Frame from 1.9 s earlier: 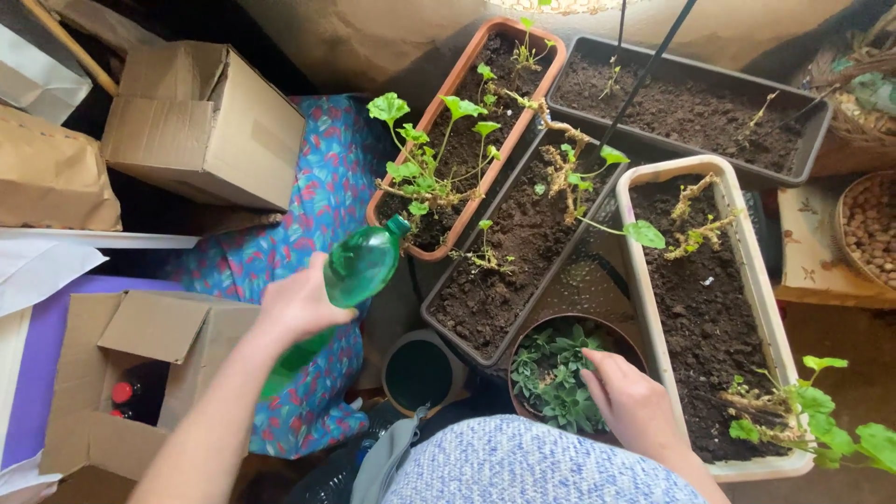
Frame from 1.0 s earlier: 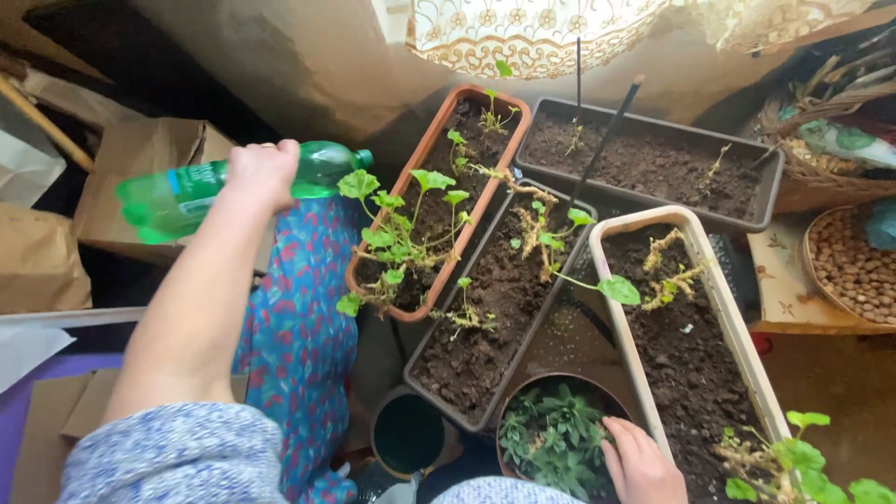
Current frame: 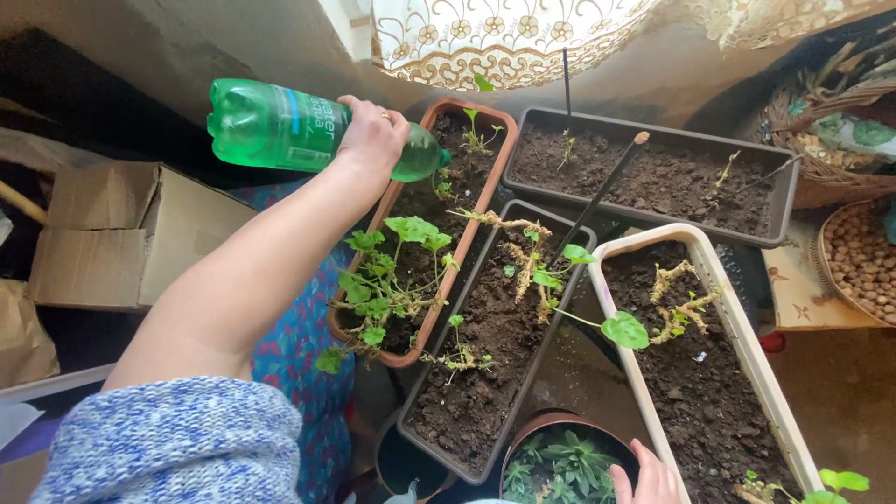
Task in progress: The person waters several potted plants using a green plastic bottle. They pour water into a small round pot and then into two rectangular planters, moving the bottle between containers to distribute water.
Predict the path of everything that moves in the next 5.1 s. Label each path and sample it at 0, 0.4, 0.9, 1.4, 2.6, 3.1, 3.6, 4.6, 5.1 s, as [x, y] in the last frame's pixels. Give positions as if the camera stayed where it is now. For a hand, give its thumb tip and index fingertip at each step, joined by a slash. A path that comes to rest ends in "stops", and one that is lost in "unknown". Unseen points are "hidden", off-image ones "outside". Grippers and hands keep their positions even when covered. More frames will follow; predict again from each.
green plastic bottle: [319, 133] [337, 128] [370, 110] [345, 110] [293, 176] [270, 188] [266, 173] [319, 147] [337, 168]
left hand: [387, 149]/[392, 114] [408, 158]/[416, 118] [434, 155]/[446, 116] [411, 160]/[421, 118] [366, 200]/[367, 154] [337, 203]/[337, 156] [334, 188]/[331, 135] [389, 163]/[385, 106] [404, 192]/[403, 138]

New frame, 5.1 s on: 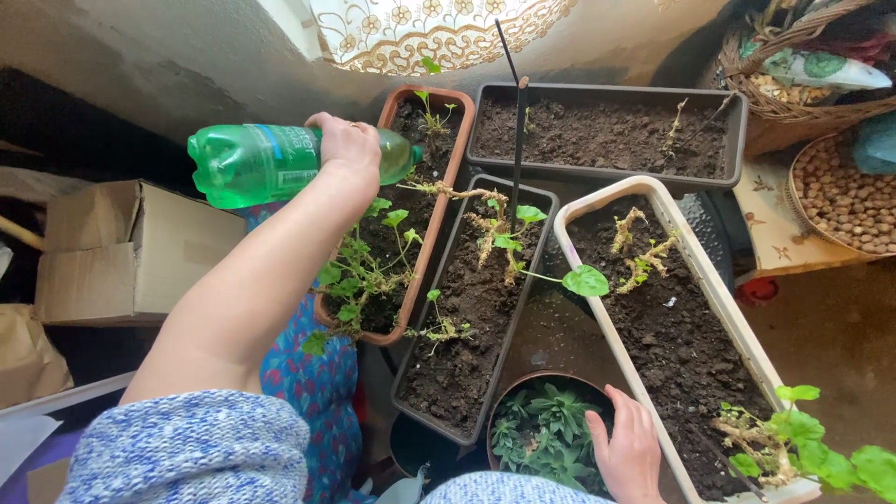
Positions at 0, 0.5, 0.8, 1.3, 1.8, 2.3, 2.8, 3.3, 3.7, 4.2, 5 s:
green plastic bottle: [300, 161] [266, 169] [273, 186] [272, 194] [263, 206] [245, 211] [245, 229] [216, 253] [201, 272] [195, 258] [230, 237]
left hand: [366, 177]/[359, 125] [340, 179]/[329, 133] [344, 204]/[336, 149] [343, 209]/[337, 178] [330, 214]/[325, 184] [312, 212]/[307, 174] [311, 239]/[310, 200] [285, 252]/[285, 211] [268, 262]/[261, 213] [256, 245]/[248, 196] [289, 234]/[288, 186]

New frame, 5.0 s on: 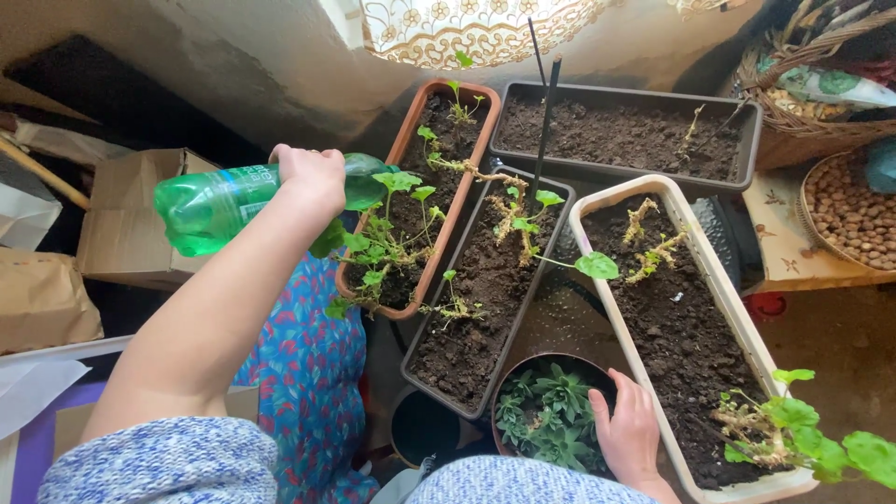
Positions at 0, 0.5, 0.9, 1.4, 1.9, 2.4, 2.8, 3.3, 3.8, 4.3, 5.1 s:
green plastic bottle: [272, 197] [253, 209] [220, 254] [219, 328] [322, 418] [424, 408] [439, 402] [425, 414] [434, 417] [443, 402] [444, 399]
left hand: [325, 200]/[327, 157] [304, 206]/[304, 162] [279, 257]/[264, 205] [278, 327]/[262, 269] [363, 379]/[322, 346] [421, 346]/[435, 355] [424, 347]/[427, 363] [424, 345]/[423, 359] [430, 348]/[426, 363] [427, 343]/[424, 356] [418, 347]/[418, 362]
right hand: [594, 394]/[612, 372] [596, 394]/[613, 372] [597, 392]/[614, 371] [596, 388]/[615, 368] [477, 409]/[472, 378] [403, 377]/[405, 391] [414, 372]/[434, 379] [384, 385]/[403, 400] [398, 382]/[414, 401] [419, 365]/[434, 378] [425, 358]/[441, 366]

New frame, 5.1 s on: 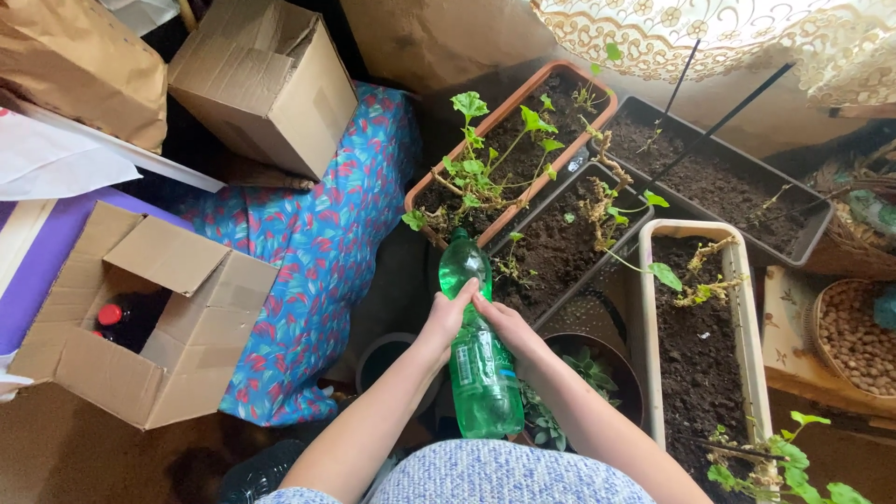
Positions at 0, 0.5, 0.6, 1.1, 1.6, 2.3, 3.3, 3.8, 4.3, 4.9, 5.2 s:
left hand: [474, 284]/[458, 301] [485, 295]/[455, 313] [481, 295]/[453, 315] [482, 295]/[457, 313] [493, 289]/[465, 304] [466, 293]/[445, 311] [480, 290]/[454, 304] [475, 288]/[452, 306] [479, 284]/[457, 300] [483, 285]/[462, 300] [486, 283]/[461, 300]
right hand: [479, 295]/[479, 312] [463, 303]/[465, 323] [470, 306]/[471, 324] [461, 303]/[462, 324] [468, 296]/[464, 319] [451, 301]/[451, 323] [467, 296]/[467, 317] [464, 293]/[465, 315] [463, 288]/[461, 310] stops

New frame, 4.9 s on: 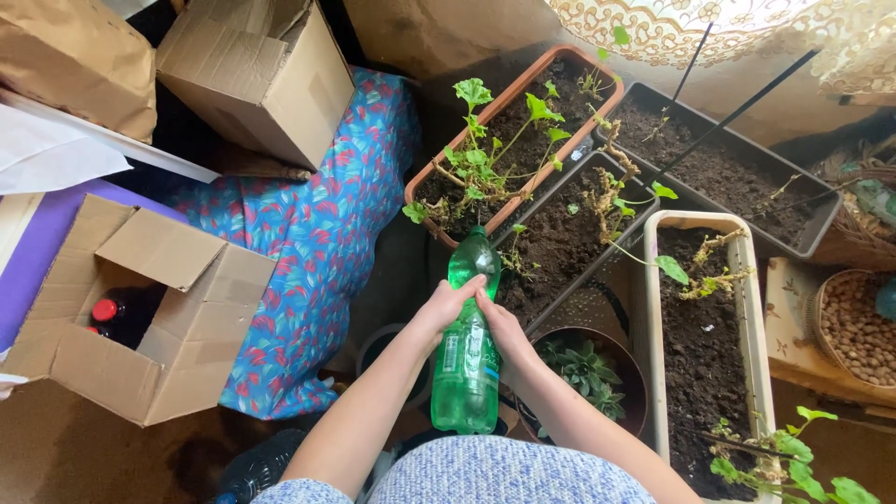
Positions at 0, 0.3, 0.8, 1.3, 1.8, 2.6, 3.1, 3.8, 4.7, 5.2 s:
left hand: [487, 278]/[465, 293] [490, 277]/[464, 293] [484, 275]/[461, 291] [478, 272]/[456, 289] [475, 280]/[453, 297] [475, 286]/[452, 302] [498, 284]/[470, 294] [476, 293]/[448, 307] [491, 280]/[465, 292] [494, 274]/[466, 287]
right hand: [467, 285]/[463, 307] [465, 286]/[460, 307] [471, 282]/[467, 303] [465, 281]/[462, 302] [478, 294]/[479, 311] [476, 298]/[477, 313] [476, 288]/[469, 310] [456, 301]/[454, 324] [475, 287]/[472, 306] [474, 281]/[470, 299]

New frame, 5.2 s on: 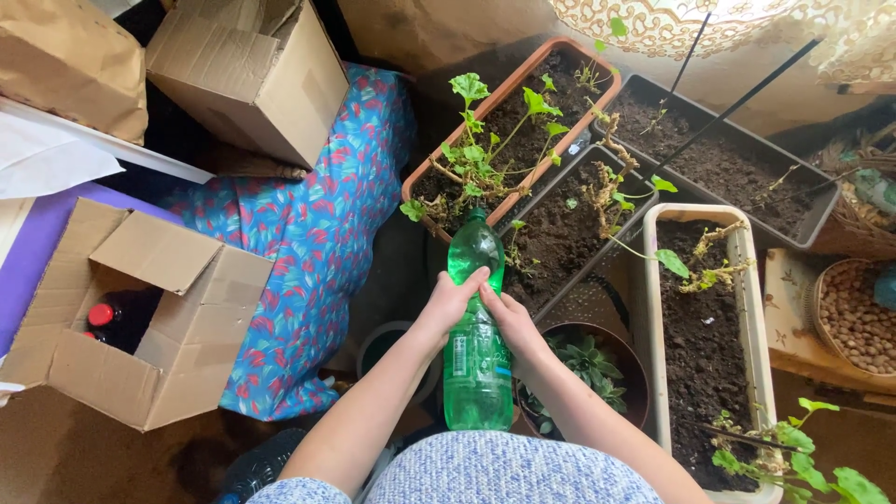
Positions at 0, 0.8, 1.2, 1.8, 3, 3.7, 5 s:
green plastic bottle: [476, 326] [472, 331] [472, 330] [466, 338] [565, 300] [578, 265] [607, 257]
left hand: [492, 271]/[465, 284] [471, 277]/[452, 292] [486, 277]/[460, 290] [484, 284]/[459, 299] [597, 240]/[581, 247] [583, 195]/[556, 222] [561, 207]/[559, 234]
right hand: [472, 279]/[469, 297] [459, 286]/[457, 303] [469, 284]/[465, 302] [461, 293]/[458, 311] [571, 235]/[536, 261] [579, 214]/[569, 233] [577, 202]/[582, 217]

